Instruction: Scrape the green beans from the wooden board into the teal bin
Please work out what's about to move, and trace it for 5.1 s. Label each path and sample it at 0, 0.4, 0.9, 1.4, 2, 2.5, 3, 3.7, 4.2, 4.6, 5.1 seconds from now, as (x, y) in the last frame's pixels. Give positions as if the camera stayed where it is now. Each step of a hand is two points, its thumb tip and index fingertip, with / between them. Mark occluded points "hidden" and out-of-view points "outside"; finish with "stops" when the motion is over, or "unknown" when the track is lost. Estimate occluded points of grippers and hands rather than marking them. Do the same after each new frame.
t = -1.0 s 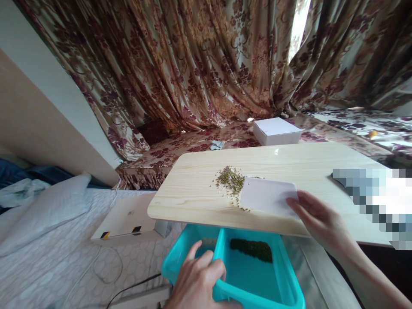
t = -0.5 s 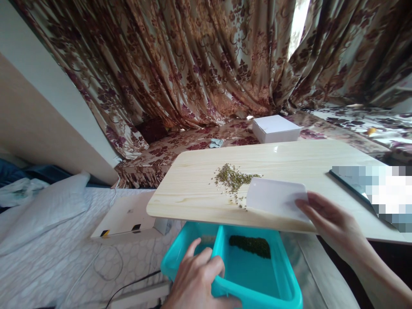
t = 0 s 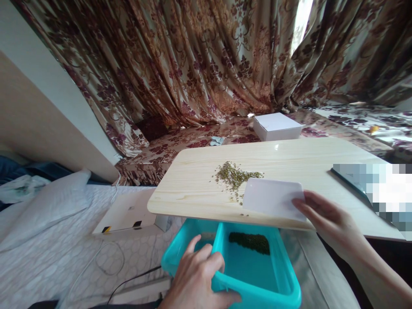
white plastic scraper: (273, 198) (268, 194) (267, 196) (267, 206) (258, 200) (282, 192) (276, 192) (274, 169) (271, 178) (275, 182) (273, 183)
teal two-compartment bin: (232, 264) (232, 264) (231, 263) (230, 264) (225, 263) (231, 256) (232, 256) (231, 254) (234, 257) (234, 259) (236, 260)
left hand: (234, 302)/(219, 278) (231, 299)/(219, 278) (232, 298)/(219, 278) (232, 298)/(218, 278) (227, 296)/(215, 276) (219, 271)/(217, 273) (226, 269)/(219, 272) (231, 277)/(218, 271) (215, 264)/(221, 271) (226, 277)/(220, 272) (239, 285)/(222, 273)
right hand: (293, 201)/(295, 197) (286, 196)/(287, 195) (283, 198)/(284, 195) (286, 208)/(287, 205) (274, 200)/(276, 199) (302, 199)/(303, 194) (294, 196)/(292, 193) (289, 172)/(287, 173) (286, 181)/(287, 183) (291, 184)/(291, 185) (290, 187)/(287, 186)

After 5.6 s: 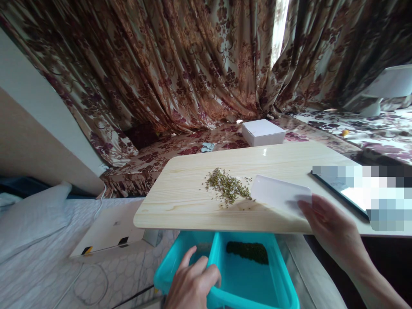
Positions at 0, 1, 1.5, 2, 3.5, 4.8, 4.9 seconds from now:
white plastic scraper: (281, 196) (285, 203) (284, 213) (280, 201) (280, 196) stops
left hand: (229, 303)/(214, 287) (231, 303)/(214, 287) outside/(219, 286) outside/(216, 287) (227, 307)/(215, 287) outside/(216, 290) outside/(216, 290)
right hand: (296, 204)/(299, 201) (303, 213)/(306, 205) (307, 226)/(310, 215) (297, 209)/(300, 205) (296, 201)/(295, 198) (300, 200)/(302, 198) (298, 203)/(300, 201)

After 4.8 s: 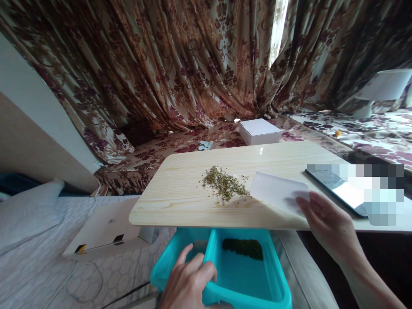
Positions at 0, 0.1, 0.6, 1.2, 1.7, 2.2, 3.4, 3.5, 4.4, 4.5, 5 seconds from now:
white plastic scraper: (279, 193) (276, 194) (272, 197) (268, 201) (259, 212) (253, 190) (267, 188) (268, 188) (262, 197) (262, 197) (248, 202)
pile of green beans: (223, 184) (223, 184) (222, 184) (222, 184) (222, 184) (216, 181) (221, 185) (222, 187) (220, 187) (220, 188) (214, 188)
left hand: outside/(211, 284) outside/(212, 284) outside/(211, 285) outside/(211, 287) outside/(212, 285) outside/(210, 283) (230, 297)/(221, 289) (230, 296)/(221, 288) (232, 287)/(221, 284) (231, 285)/(221, 281) (230, 286)/(217, 283)
right hand: (294, 198)/(296, 195) (292, 200)/(294, 198) (289, 202)/(290, 199) (285, 205)/(286, 201) (277, 216)/(277, 212) (266, 192)/(267, 192) (284, 191)/(280, 190) (289, 190)/(282, 189) (280, 196)/(274, 190) (279, 197)/(273, 192) (265, 200)/(261, 195)

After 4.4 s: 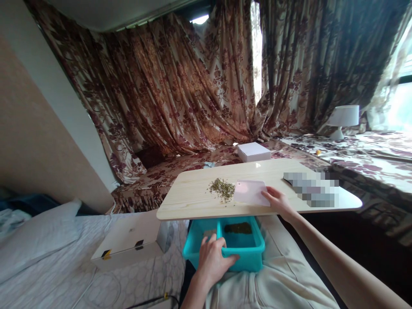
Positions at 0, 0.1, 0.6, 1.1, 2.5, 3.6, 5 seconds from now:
white plastic scraper: (250, 193) (251, 194) (242, 197) (239, 196) (245, 192) (244, 195) (245, 189)
right hand: (260, 190)/(259, 189) (260, 191)/(258, 190) (251, 193)/(251, 192) (247, 193)/(246, 194) (254, 189)/(252, 188) stops

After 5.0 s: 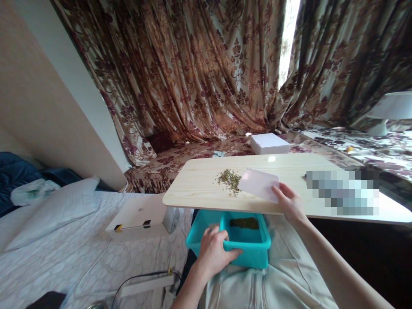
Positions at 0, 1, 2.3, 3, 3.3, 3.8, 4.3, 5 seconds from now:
white plastic scraper: (259, 185) (255, 189) (253, 188) (249, 188) (248, 196) (257, 184) (254, 184) (253, 185)
left hand: (238, 252)/(229, 248) (238, 250)/(228, 246) (238, 252)/(228, 248) (239, 252)/(228, 248) (239, 254)/(228, 248) (243, 260)/(231, 253) stops
right hand: (270, 184)/(269, 184) (266, 187)/(266, 187) (264, 186)/(263, 185) (260, 185)/(259, 186) (260, 191)/(259, 192) (267, 184)/(266, 183) (265, 186)/(263, 184) (263, 185)/(261, 184)

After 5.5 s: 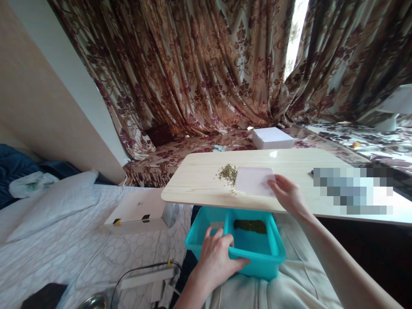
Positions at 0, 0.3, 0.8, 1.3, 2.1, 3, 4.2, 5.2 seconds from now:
white plastic scraper: (254, 181) (252, 184) (251, 183) (247, 182) (251, 186) (249, 180) (241, 187) (245, 192)
teal two-compartment bin: (236, 241) (236, 241) (236, 242) (236, 242) (236, 242) (237, 242) (225, 233) (221, 235)
left hand: (246, 262)/(234, 255) (246, 262)/(233, 255) (246, 263)/(234, 255) (246, 263)/(234, 255) (246, 263)/(234, 255) (247, 263)/(234, 255) (237, 254)/(224, 245) (232, 251)/(220, 244)
right hand: (265, 180)/(264, 180) (263, 181)/(262, 181) (261, 180)/(259, 180) (258, 180)/(256, 179) (262, 184)/(260, 184) (258, 179)/(258, 179) (251, 184)/(249, 186) (256, 191)/(256, 190)

